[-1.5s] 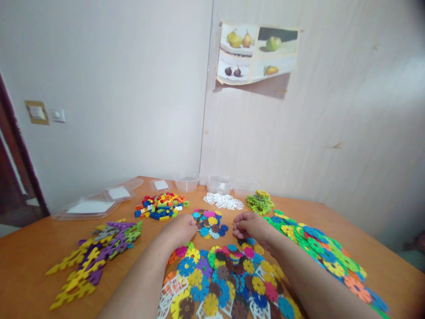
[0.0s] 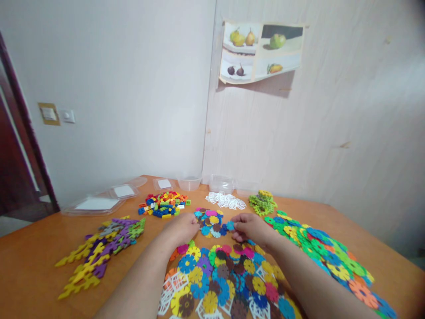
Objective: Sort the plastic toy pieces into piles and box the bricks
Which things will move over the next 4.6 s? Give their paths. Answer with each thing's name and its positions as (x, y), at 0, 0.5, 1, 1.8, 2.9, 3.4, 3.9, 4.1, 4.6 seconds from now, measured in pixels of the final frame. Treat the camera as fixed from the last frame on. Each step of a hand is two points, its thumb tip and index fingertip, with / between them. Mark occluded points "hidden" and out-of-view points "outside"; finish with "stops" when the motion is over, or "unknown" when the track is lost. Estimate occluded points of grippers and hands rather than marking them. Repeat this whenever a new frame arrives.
brown snowflake disc: hidden (236, 247) (233, 233) (219, 229) (219, 229) (219, 229) (219, 229) (219, 229) hidden
yellow snowflake disc: hidden hidden hidden hidden hidden (233, 256) (234, 253) (235, 246) (224, 226)
right hand: (232, 228)/(232, 226) (241, 251)/(241, 246) (235, 233)/(238, 234) (227, 261)/(229, 257) (236, 255)/(236, 250) (240, 258)/(240, 256) (240, 250)/(241, 249) (237, 244)/(241, 243) (233, 228)/(234, 223)

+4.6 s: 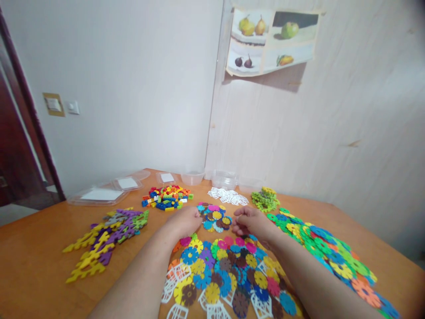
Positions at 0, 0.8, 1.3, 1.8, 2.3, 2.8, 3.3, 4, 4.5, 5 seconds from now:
pink snowflake disc: (240, 241) (234, 232) (226, 219) (226, 219) (226, 219) (226, 219) hidden hidden hidden hidden
yellow snowflake disc: hidden hidden hidden hidden (249, 242) (246, 240) (228, 218) (223, 220) hidden hidden
left hand: (202, 221)/(195, 226) (201, 221)/(196, 226) (201, 221)/(195, 226) (199, 221)/(195, 226) (199, 222)/(195, 226) (199, 221)/(195, 225) (202, 221)/(195, 226) (200, 222)/(196, 226) (216, 220)/(214, 222) (221, 225)/(217, 224)
right hand: (235, 223)/(236, 218) (237, 233)/(239, 232) (246, 235)/(247, 231) (249, 242)/(251, 238) (240, 222)/(242, 220) (254, 249)/(252, 238) (234, 222)/(236, 215) (235, 253)/(233, 250) (228, 232)/(231, 228) (219, 225)/(222, 221)

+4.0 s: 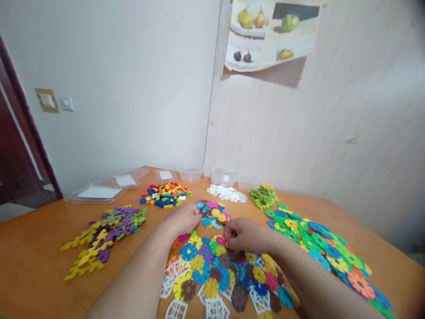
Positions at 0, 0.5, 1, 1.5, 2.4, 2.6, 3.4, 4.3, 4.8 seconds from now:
left hand: (198, 219)/(195, 223) (214, 217)/(213, 219) (219, 222)/(216, 221) (173, 194)/(170, 193) (157, 178)/(169, 181) (170, 178)/(176, 183) (179, 179)/(189, 186) (223, 210)/(224, 214) (222, 218)/(219, 214)
right hand: (234, 249)/(232, 247) (227, 228)/(229, 225) (218, 222)/(221, 218) (225, 214)/(228, 215) (229, 216)/(230, 216) (232, 232)/(230, 230) (234, 252)/(234, 254) (221, 225)/(224, 228) (221, 222)/(220, 219)

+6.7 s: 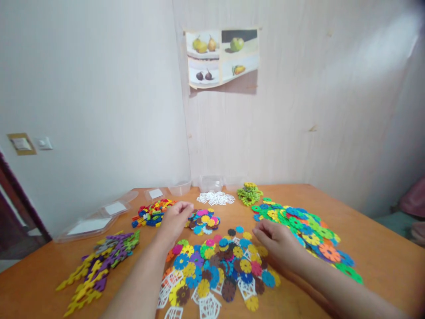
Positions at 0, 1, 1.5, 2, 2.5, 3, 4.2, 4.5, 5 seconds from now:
blue snowflake disc: hidden hidden hidden (224, 241) (223, 237) (207, 216) (203, 216) hidden hidden
left hand: (195, 206)/(194, 210) (223, 244)/(224, 242) (223, 245)/(221, 242) (222, 244)/(222, 244) (222, 231)/(219, 240) (208, 213)/(205, 218) (225, 243)/(227, 247) (215, 220)/(213, 228) (201, 215)/(197, 216)
right hand: (255, 229)/(262, 239) (249, 238)/(259, 257) (246, 238)/(257, 256) (246, 240)/(256, 257) stops

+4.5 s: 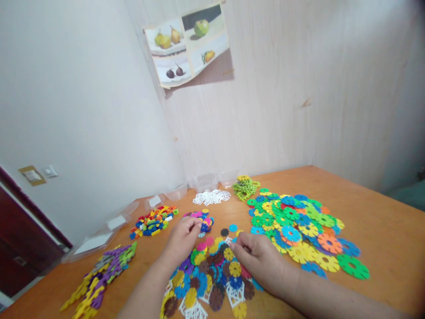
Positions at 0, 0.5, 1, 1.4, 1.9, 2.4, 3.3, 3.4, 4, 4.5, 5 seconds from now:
pink snowflake disc: hidden (202, 246) (201, 246) (195, 233) (188, 221) hidden hidden hidden hidden hidden hidden
yellow snowflake disc: hidden hidden hidden hidden hidden (197, 252) (187, 223) (188, 223) hidden hidden hidden
pink snowflake disc: hidden (209, 242) (209, 242) (209, 242) (209, 242) (209, 242) (209, 242) (209, 242) (210, 241) (203, 231) (184, 220)
left hand: (203, 225)/(203, 232) (190, 220)/(189, 221) (206, 248)/(201, 248) (196, 231)/(194, 233) (186, 221)/(185, 222) (196, 259)/(195, 254) (187, 224)/(184, 225) (185, 223)/(183, 223) (210, 242)/(208, 241) (204, 230)/(200, 231) (186, 220)/(183, 220)

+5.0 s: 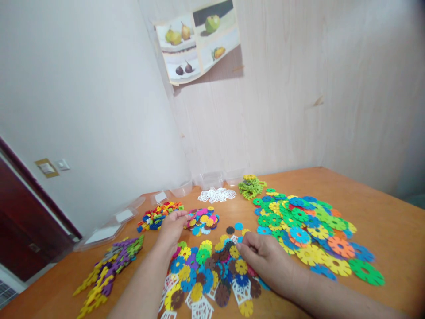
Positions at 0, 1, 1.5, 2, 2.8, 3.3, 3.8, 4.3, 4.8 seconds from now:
light blue snowflake disc: hidden hidden hidden (221, 246) (210, 230) (198, 226) (198, 226) (198, 226) hidden
left hand: (192, 216)/(189, 215) (215, 233)/(213, 241) (193, 218)/(193, 215) (219, 247)/(222, 243) (209, 226)/(208, 226) (188, 212)/(188, 216) (172, 205)/(173, 215) (166, 206)/(167, 218) (167, 205)/(169, 218)
right hand: (239, 245)/(251, 259) (239, 245)/(251, 260) (239, 245)/(251, 259) (239, 245)/(251, 259) (239, 245)/(250, 260) (240, 246)/(251, 260) (238, 247)/(246, 260) (212, 258)/(215, 256) (202, 258)/(209, 254)

